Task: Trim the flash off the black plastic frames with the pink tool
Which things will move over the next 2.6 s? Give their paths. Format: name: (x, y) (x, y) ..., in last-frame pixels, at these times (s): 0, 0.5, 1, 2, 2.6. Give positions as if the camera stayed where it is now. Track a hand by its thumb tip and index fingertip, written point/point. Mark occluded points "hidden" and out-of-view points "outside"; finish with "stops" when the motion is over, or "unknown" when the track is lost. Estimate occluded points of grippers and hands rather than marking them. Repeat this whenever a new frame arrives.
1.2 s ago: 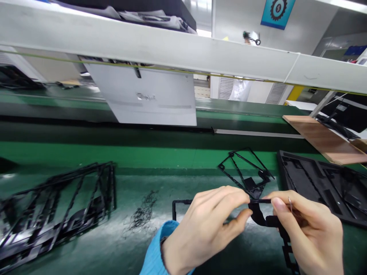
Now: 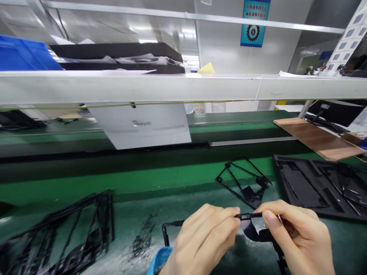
pink-handled metal trimming tool: (279, 218) (274, 223) (276, 214) (268, 217) (266, 222)
left hand: (231, 226)/(239, 227) (234, 217)/(240, 218) (225, 208)/(231, 216) (235, 219)/(233, 224) (237, 223)/(245, 221)
right hand: (263, 209)/(255, 223) (259, 214)/(253, 221) (263, 206)/(256, 222) (257, 208)/(253, 226) (255, 214)/(250, 225)

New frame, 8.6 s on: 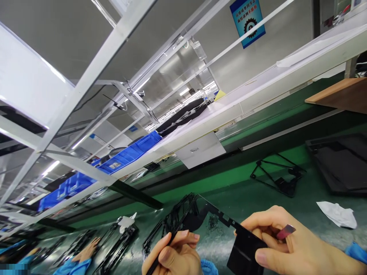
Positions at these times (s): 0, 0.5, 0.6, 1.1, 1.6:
black plastic frame: (204, 248) (204, 249) (207, 250) (207, 258) (205, 236)
pink-handled metal trimming tool: (284, 233) (283, 233) (282, 226) (278, 218) (279, 190)
left hand: (162, 247)/(166, 239) (165, 238)/(168, 233) (167, 239)/(169, 231) (244, 220)/(240, 237) (230, 204)/(232, 210)
right hand: (256, 260)/(241, 230) (254, 263)/(239, 223) (249, 245)/(238, 231) (242, 223)/(246, 241) (256, 192)/(260, 211)

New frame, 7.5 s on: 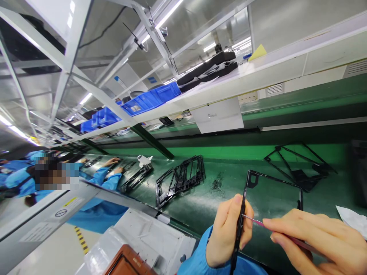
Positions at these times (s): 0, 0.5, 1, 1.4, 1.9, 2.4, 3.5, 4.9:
black plastic frame: (268, 225) (266, 224) (261, 205) (275, 208) (273, 205) stops
pink-handled metal trimming tool: hidden hidden (280, 200) (266, 177) (261, 186) (264, 192) stops
left hand: (238, 194)/(247, 226) (238, 189)/(247, 217) (244, 174)/(252, 189) (254, 187)/(254, 188) (253, 190)/(257, 183) (256, 192)/(257, 183) stops

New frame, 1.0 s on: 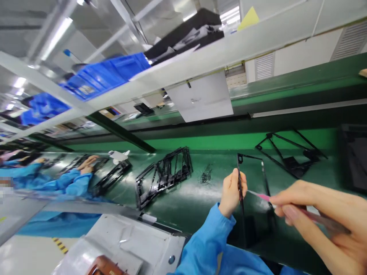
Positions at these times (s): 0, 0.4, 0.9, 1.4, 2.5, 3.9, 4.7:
black plastic frame: (255, 200) (268, 198) (266, 195) stops
pink-handled metal trimming tool: (284, 205) (261, 170) (254, 177) (257, 183) stops
left hand: (236, 167)/(245, 183) (246, 178)/(246, 179) (245, 181)/(249, 174) (248, 183)/(249, 173) stops
right hand: (283, 209)/(271, 205) (254, 171)/(255, 177) (247, 180)/(248, 183) (250, 185)/(247, 186) stops

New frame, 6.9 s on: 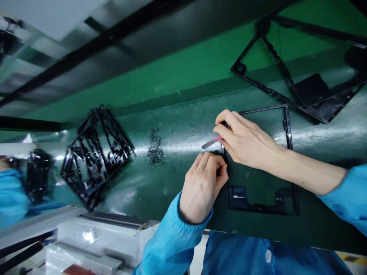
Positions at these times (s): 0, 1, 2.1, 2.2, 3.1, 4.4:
left hand: (221, 163)/(224, 170) (215, 174)/(218, 182) (215, 171)/(221, 177) (207, 171)/(211, 174) (223, 165)/(226, 169) (222, 163)/(225, 171)

